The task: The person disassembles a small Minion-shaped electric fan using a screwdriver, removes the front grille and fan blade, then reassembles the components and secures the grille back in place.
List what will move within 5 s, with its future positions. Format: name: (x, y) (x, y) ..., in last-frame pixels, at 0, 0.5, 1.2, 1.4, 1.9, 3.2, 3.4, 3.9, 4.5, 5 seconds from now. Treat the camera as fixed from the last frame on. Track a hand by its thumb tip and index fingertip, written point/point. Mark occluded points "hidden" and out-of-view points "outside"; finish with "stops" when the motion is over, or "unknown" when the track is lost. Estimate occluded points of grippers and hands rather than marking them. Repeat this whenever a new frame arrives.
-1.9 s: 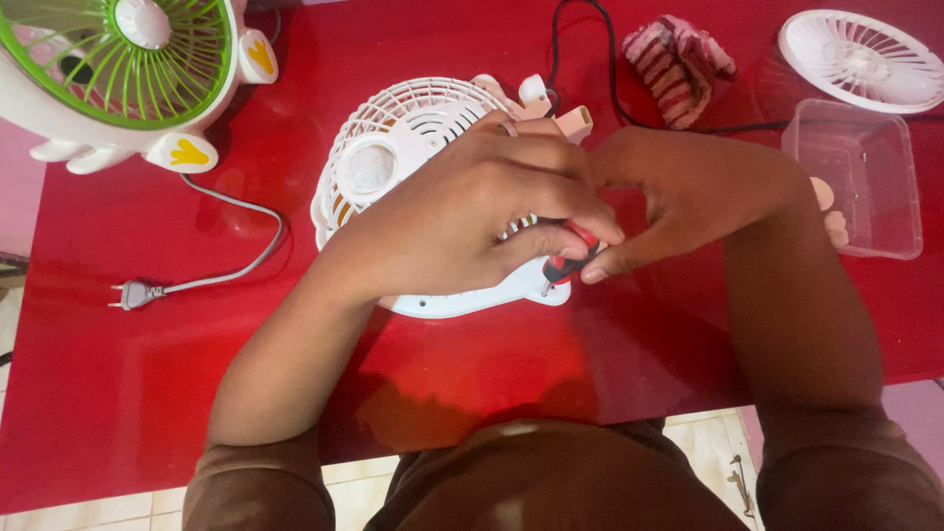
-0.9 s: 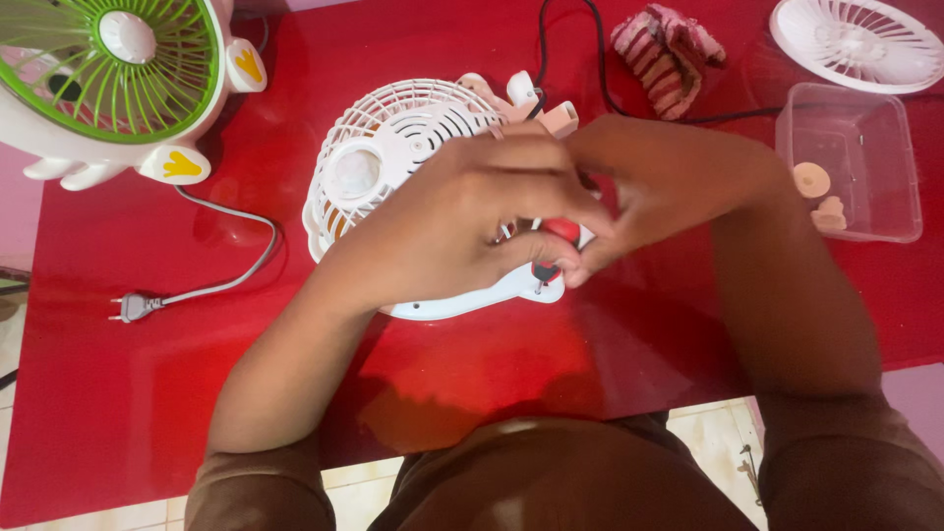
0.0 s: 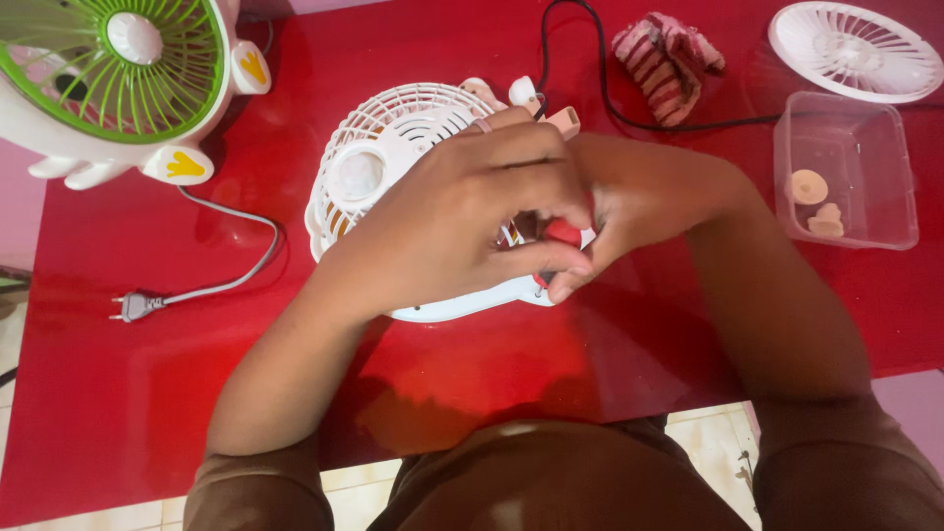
red and black screwdriver: (558, 245) (562, 248) (561, 248) (558, 257) (552, 248) (567, 249) (565, 257) (579, 253) (570, 251) (570, 253)
left hand: (576, 269)/(572, 224) (584, 278)/(574, 237) (582, 277)/(582, 218) (562, 268)/(586, 232) (574, 266)/(552, 225) (580, 275)/(574, 229) (570, 276)/(591, 241) (613, 299)/(562, 254) (586, 281)/(569, 240) (558, 267)/(575, 244)
right hand: (567, 299)/(556, 245) (570, 302)/(565, 250) (572, 314)/(562, 251) (577, 300)/(556, 248) (576, 285)/(558, 221) (579, 300)/(570, 255) (578, 303)/(550, 255) (587, 308)/(566, 265) (580, 304)/(552, 261) (575, 303)/(511, 232)

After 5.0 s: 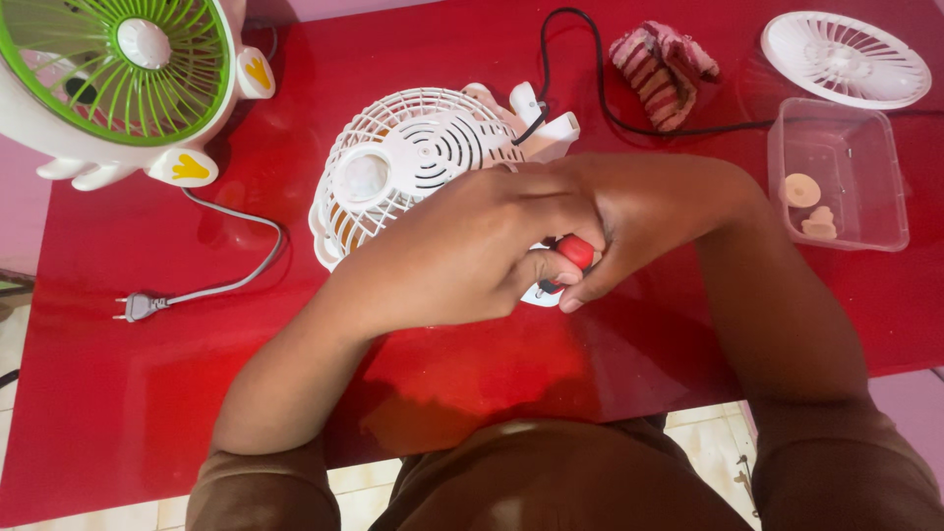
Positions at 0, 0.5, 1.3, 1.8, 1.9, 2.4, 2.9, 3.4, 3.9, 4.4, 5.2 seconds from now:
red and black screwdriver: (569, 258) (559, 254) (563, 262) (557, 240) (557, 231) (568, 215) (570, 262) (564, 262) (561, 277) (567, 267) (563, 257)
left hand: (558, 272)/(574, 249) (603, 301)/(581, 232) (576, 299)/(572, 262) (567, 253)/(563, 212) (565, 240)/(558, 205) (559, 233)/(566, 182) (565, 297)/(570, 249) (548, 287)/(568, 246) (542, 309)/(557, 263) (549, 294)/(570, 247) (572, 294)/(575, 240)
right hand: (575, 307)/(512, 237) (587, 292)/(558, 251) (592, 266)/(558, 210) (828, 177)/(838, 105) (829, 187)/(841, 120) (852, 178)/(849, 129) (926, 142)/(905, 107) outside outside outside (616, 320)/(560, 163)

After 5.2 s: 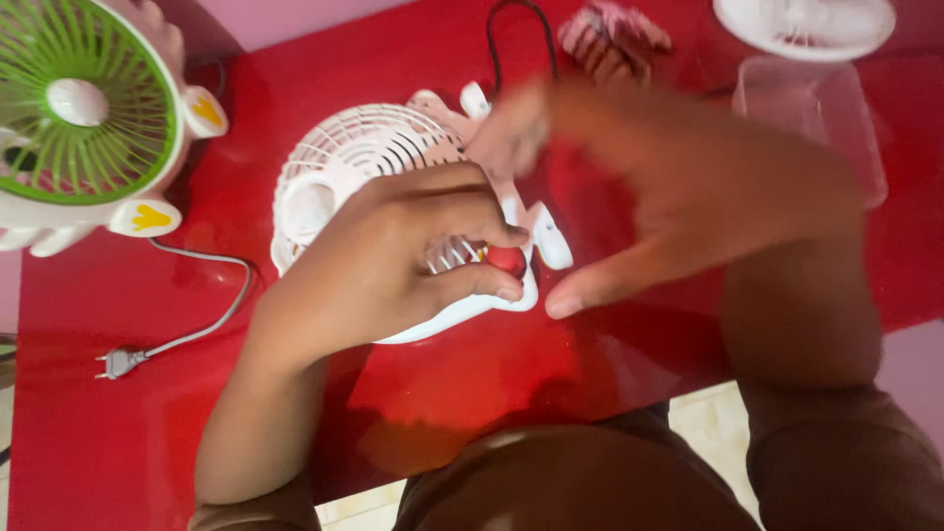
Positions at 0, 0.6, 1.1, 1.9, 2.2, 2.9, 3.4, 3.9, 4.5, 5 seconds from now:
Minion-shaped fan: (401, 214) (385, 235) (373, 234) (381, 217) (372, 252) (391, 225) (390, 191) (406, 201) (407, 202) (425, 207)
red and black screwdriver: (506, 261) (482, 288) (497, 314) (498, 288) (497, 203) (428, 276) (480, 154) (506, 171) (509, 166) (571, 84)
left hand: (519, 299)/(517, 241) (501, 292)/(506, 246) (521, 344)/(483, 308) (512, 303)/(501, 271) (387, 186)/(379, 131) (370, 153)/(350, 100) (338, 156)/(291, 117) (310, 242)/(303, 216) (314, 229)/(295, 219) (300, 211)/(273, 186)
right hand: (561, 323)/(487, 163) (523, 302)/(507, 246) (539, 303)/(485, 269) (523, 305)/(487, 265) (502, 262)/(477, 239) (449, 290)/(407, 262) (491, 169)/(486, 156) (504, 213)/(530, 183) (509, 196)/(530, 176) (559, 133)/(572, 126)

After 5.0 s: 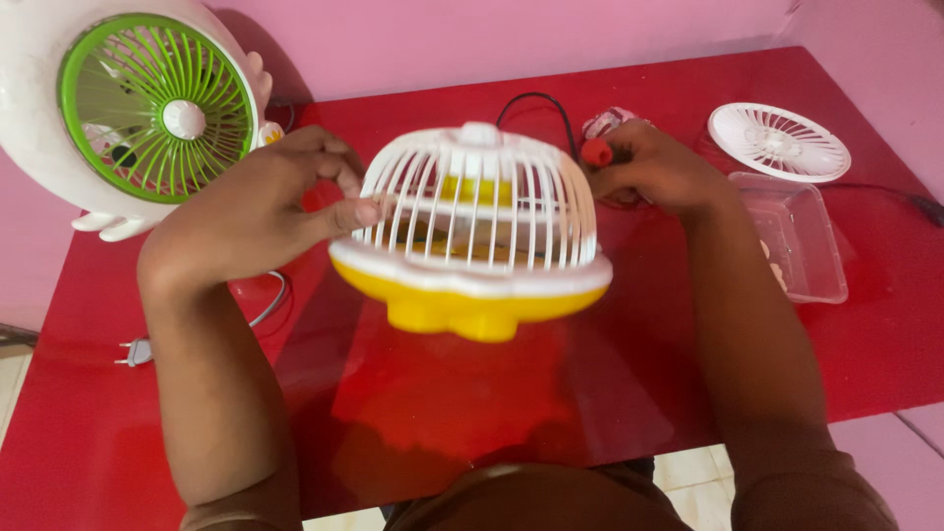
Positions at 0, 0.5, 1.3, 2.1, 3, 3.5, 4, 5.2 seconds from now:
Minion-shaped fan: (472, 233) (482, 159) (490, 150) (504, 167) (506, 276) (502, 270) (495, 269) (486, 259)
red and black screwdriver: (600, 153) (615, 119) (622, 201) (659, 87) (626, 198) (620, 225) (630, 248) (630, 248)
small white plastic knob: (777, 276) (777, 276) (777, 276) (777, 276) (777, 276) (777, 276) (777, 276) (794, 217)
left hand: (378, 216)/(350, 197) (385, 200)/(362, 129) (417, 187)/(374, 106) (408, 178)/(384, 67) (447, 237)/(454, 162) (474, 273)/(492, 222) (470, 264)/(488, 213) (458, 251)/(476, 187)
right hand: (587, 192)/(597, 187) (594, 136)/(600, 155) (600, 120)/(587, 132) (591, 127)/(634, 87) (592, 185)/(607, 201) (606, 213)/(606, 212) (771, 161)/(782, 170) (787, 228)/(823, 215)

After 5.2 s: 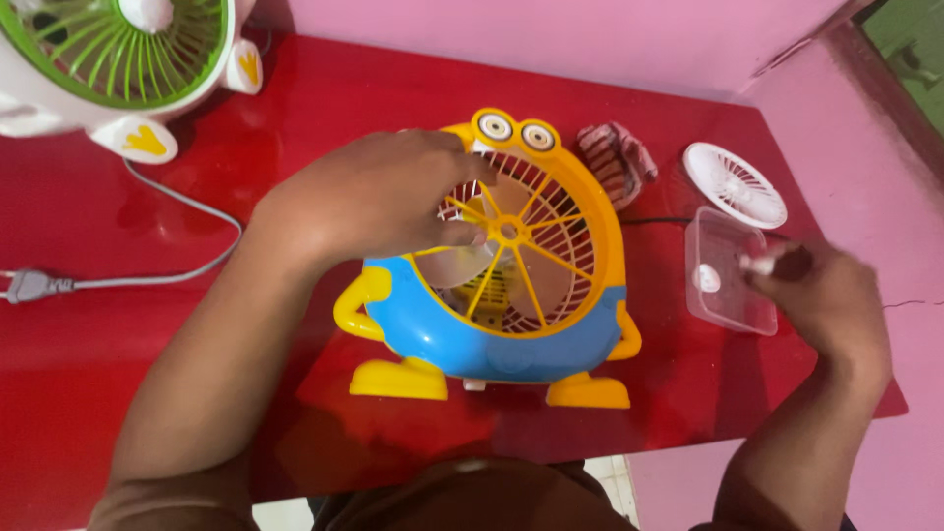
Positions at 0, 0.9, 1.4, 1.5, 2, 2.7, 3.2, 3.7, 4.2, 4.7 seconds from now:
Minion-shaped fan: (497, 263) (498, 277) (502, 274) (504, 273) (500, 280) (497, 273) (509, 278) stops
small white plastic knob: (758, 265) (519, 232) (522, 238) (523, 235) (519, 239) (524, 237) stops
clear plastic container: (730, 271) (730, 271) (730, 271) (730, 271) (730, 271) (730, 271) (730, 271) (729, 274) (667, 262) (664, 265)
left hand: (468, 249)/(493, 187) (478, 236)/(471, 224) (477, 243)/(485, 226) (477, 246)/(485, 228) (483, 240)/(478, 230) (499, 256)/(480, 234) (509, 253)/(500, 233) stops
right hand: (745, 274)/(774, 268) (500, 280)/(493, 234) (509, 255)/(507, 231) (508, 256)/(504, 229) (500, 253)/(504, 234) (496, 235)/(516, 227) (622, 198)/(640, 189) (771, 257)/(758, 247) (685, 240)/(706, 224) (676, 246)/(690, 227)

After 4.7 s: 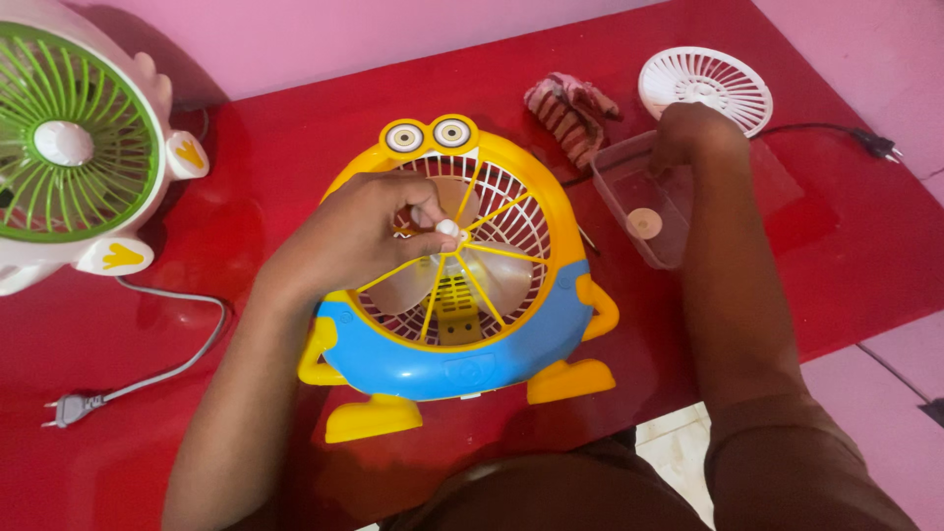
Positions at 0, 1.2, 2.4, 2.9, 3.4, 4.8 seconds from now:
right hand: (658, 176)/(669, 152) (476, 244)/(466, 233) (485, 253)/(477, 241) (486, 250)/(479, 239) (480, 234)/(468, 223) (647, 183)/(663, 165)

